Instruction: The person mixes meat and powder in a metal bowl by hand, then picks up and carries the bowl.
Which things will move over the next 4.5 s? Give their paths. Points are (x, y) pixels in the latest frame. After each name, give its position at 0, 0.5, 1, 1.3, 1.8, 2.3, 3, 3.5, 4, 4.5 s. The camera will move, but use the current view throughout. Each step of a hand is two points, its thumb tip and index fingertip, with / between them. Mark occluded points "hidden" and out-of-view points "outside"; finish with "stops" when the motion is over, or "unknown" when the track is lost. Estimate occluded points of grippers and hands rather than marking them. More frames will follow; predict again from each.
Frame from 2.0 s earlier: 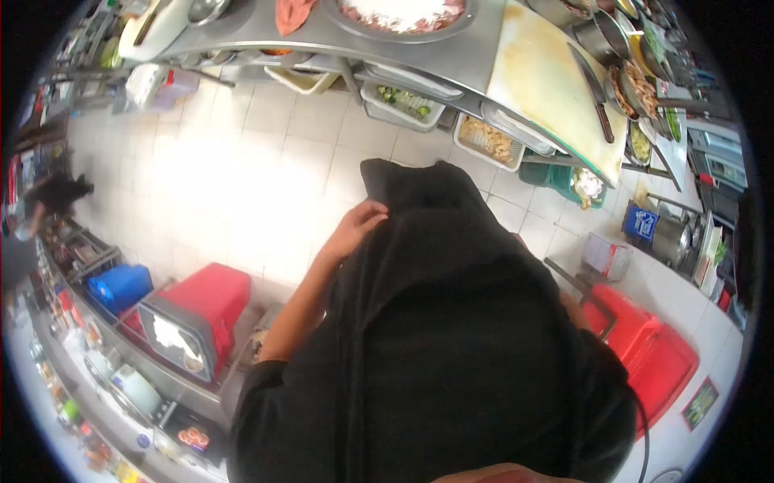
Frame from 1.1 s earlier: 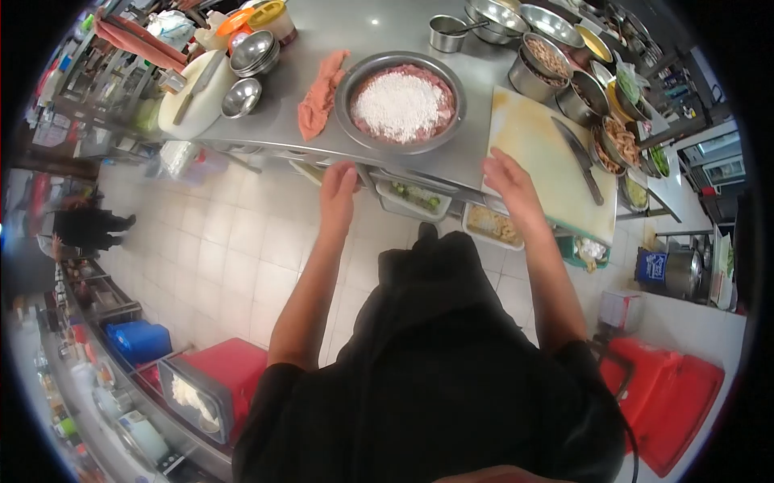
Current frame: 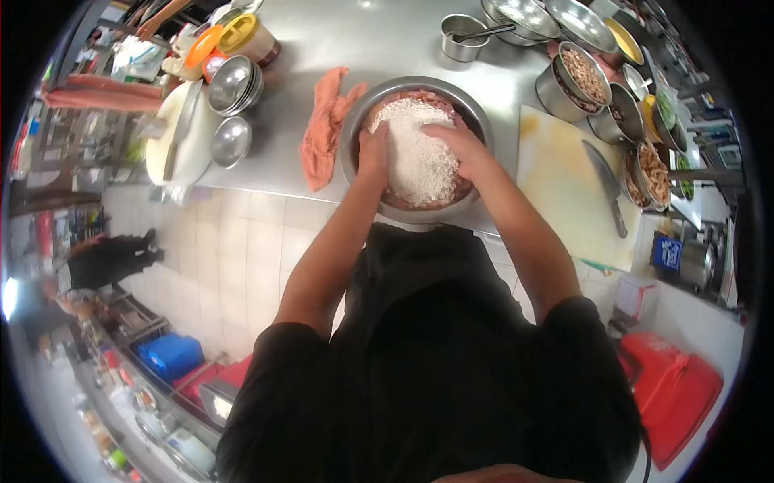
raw meat slices with white powder: (418, 150) (426, 144) (436, 140) (426, 145) (428, 152) (428, 162) (428, 142) stops
left hand: (383, 125)/(378, 125) (369, 120)/(385, 120) (378, 120)/(385, 118) (387, 116)/(387, 112) (378, 125)/(369, 118) (372, 113)/(389, 110) (393, 119)/(389, 114) (386, 129)/(376, 117) (376, 110)/(375, 109) (382, 119)/(377, 114)
right hand: (423, 127)/(431, 114) (385, 146)/(395, 111) (402, 157)/(402, 153) (405, 147)/(409, 141) (405, 95)/(412, 101) (391, 138)/(399, 123) (406, 172)/(423, 132) (415, 121)/(421, 106) (398, 103)/(405, 100) (410, 184)/(415, 153)

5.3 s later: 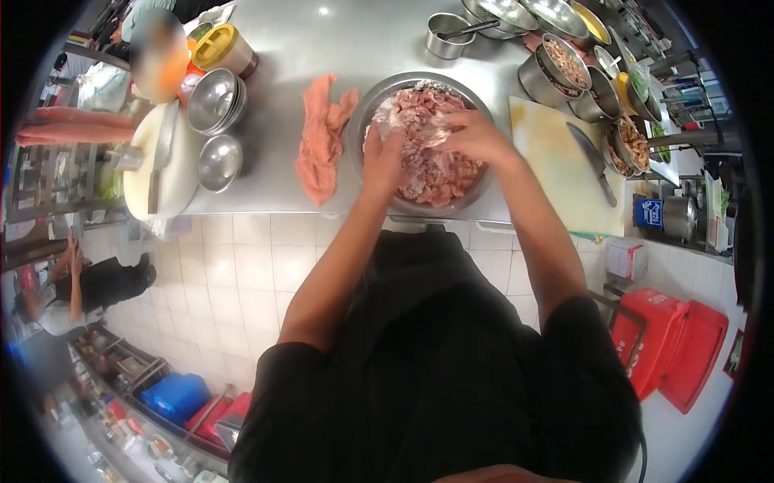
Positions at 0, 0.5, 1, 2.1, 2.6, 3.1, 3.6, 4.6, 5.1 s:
left hand: (396, 128)/(379, 121) (393, 120)/(392, 118) (378, 122)/(367, 121) (392, 121)/(389, 112) (394, 110)/(389, 106) (378, 115)/(379, 108) (385, 117)/(379, 115) (404, 124)/(389, 116) (406, 123)/(400, 114)
right hand: (437, 149)/(438, 120) (432, 132)/(426, 123) (420, 137)/(413, 110) (422, 189)/(420, 139) (419, 152)/(444, 114) (418, 133)/(416, 119) (401, 120)/(402, 101) (434, 159)/(433, 113) (441, 183)/(455, 142)

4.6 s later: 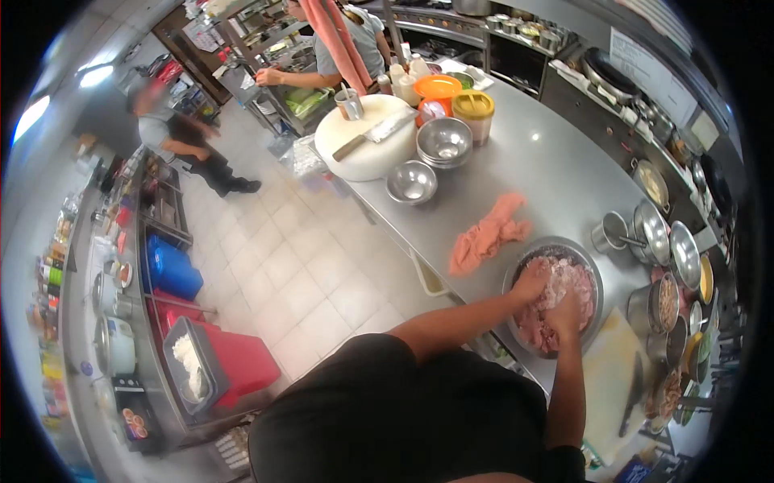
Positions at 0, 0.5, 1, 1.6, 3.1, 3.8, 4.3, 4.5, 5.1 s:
right hand: (548, 309)/(569, 280) (541, 326)/(568, 308) (543, 323)/(571, 309) (546, 326)/(575, 315) stops

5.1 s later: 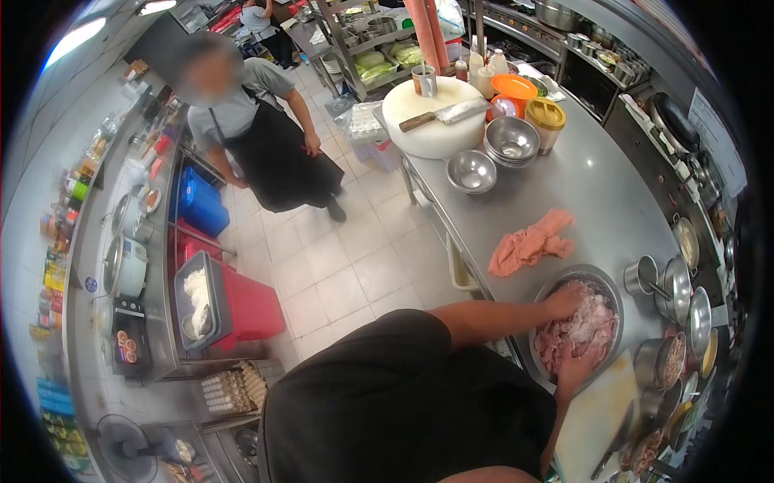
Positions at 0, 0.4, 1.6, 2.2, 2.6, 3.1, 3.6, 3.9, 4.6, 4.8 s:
left hand: (581, 299)/(582, 284) (580, 298)/(582, 283) (582, 298)/(582, 285) (581, 297)/(582, 285) (584, 300)/(584, 292) (587, 295)/(586, 282) (591, 296)/(590, 289) (590, 295)/(589, 289) (597, 316)/(598, 309) (586, 294)/(588, 299)
right hand: (571, 342)/(599, 339) (571, 342)/(598, 337) (571, 343)/(597, 338) (569, 346)/(597, 342) (570, 347)/(596, 343) (570, 331)/(598, 330) (577, 326)/(604, 320) (585, 328)/(602, 323) (591, 329)/(597, 323) (602, 325)/(604, 319)

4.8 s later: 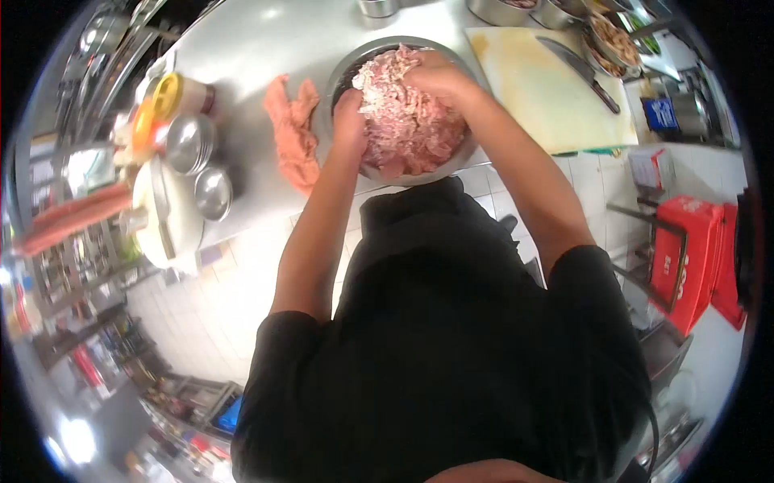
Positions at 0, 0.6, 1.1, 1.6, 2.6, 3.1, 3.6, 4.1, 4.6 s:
raw meat slices with white powder: (408, 114) (405, 115) (401, 112) (385, 93) (388, 97) (381, 97) (372, 107) (385, 98) (375, 99)
large metal mixing bowl: (403, 111) (403, 111) (403, 111) (386, 96) (396, 97) (384, 96) (375, 101) (382, 94) (379, 96)
left hand: (359, 94)/(368, 89) (378, 112)/(367, 99) (372, 90)/(357, 84) (354, 63)/(351, 60) (367, 71)/(363, 63) (345, 75)/(338, 72) (351, 97)/(337, 81) (346, 75)/(339, 68) (342, 74)/(354, 59)
right hand: (404, 80)/(400, 73) (419, 92)/(433, 54) (399, 97)/(410, 66) (382, 76)/(383, 75) (392, 83)/(390, 67) (390, 72)/(378, 55) (393, 76)/(376, 69) (377, 67)/(368, 62) (376, 113)/(370, 102)

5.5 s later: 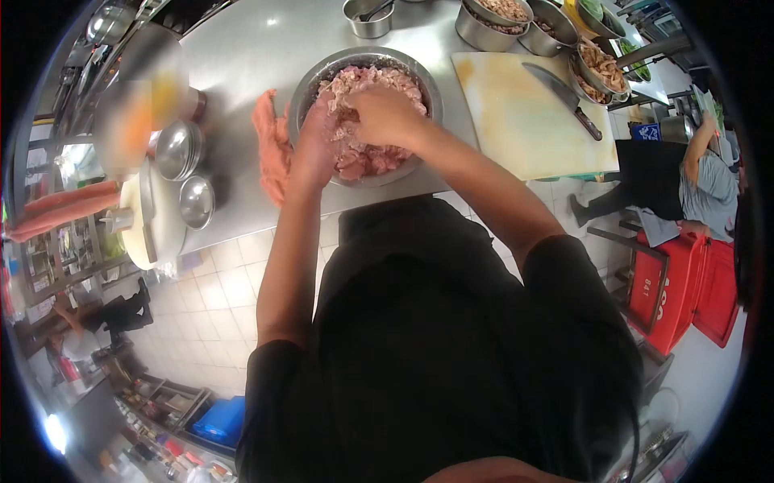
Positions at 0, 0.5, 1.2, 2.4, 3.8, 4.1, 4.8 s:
raw meat slices with white powder: (366, 123) (361, 119) (346, 121) (355, 112) (352, 115) (362, 112) (359, 114)
large metal mixing bowl: (365, 117) (358, 118) (345, 120) (356, 114) stops
left hand: (330, 102)/(337, 95) (319, 113)/(315, 110) (303, 103)/(313, 93) (322, 104)/(325, 100) (306, 96)/(318, 87) (324, 95)/(327, 92) (317, 96)/(317, 92)
right hand: (364, 121)/(356, 108) (377, 155)/(378, 102) (349, 109)/(332, 104) (374, 126)/(362, 105) (365, 149)/(354, 126) (372, 135)/(371, 107) (382, 89)/(381, 79)

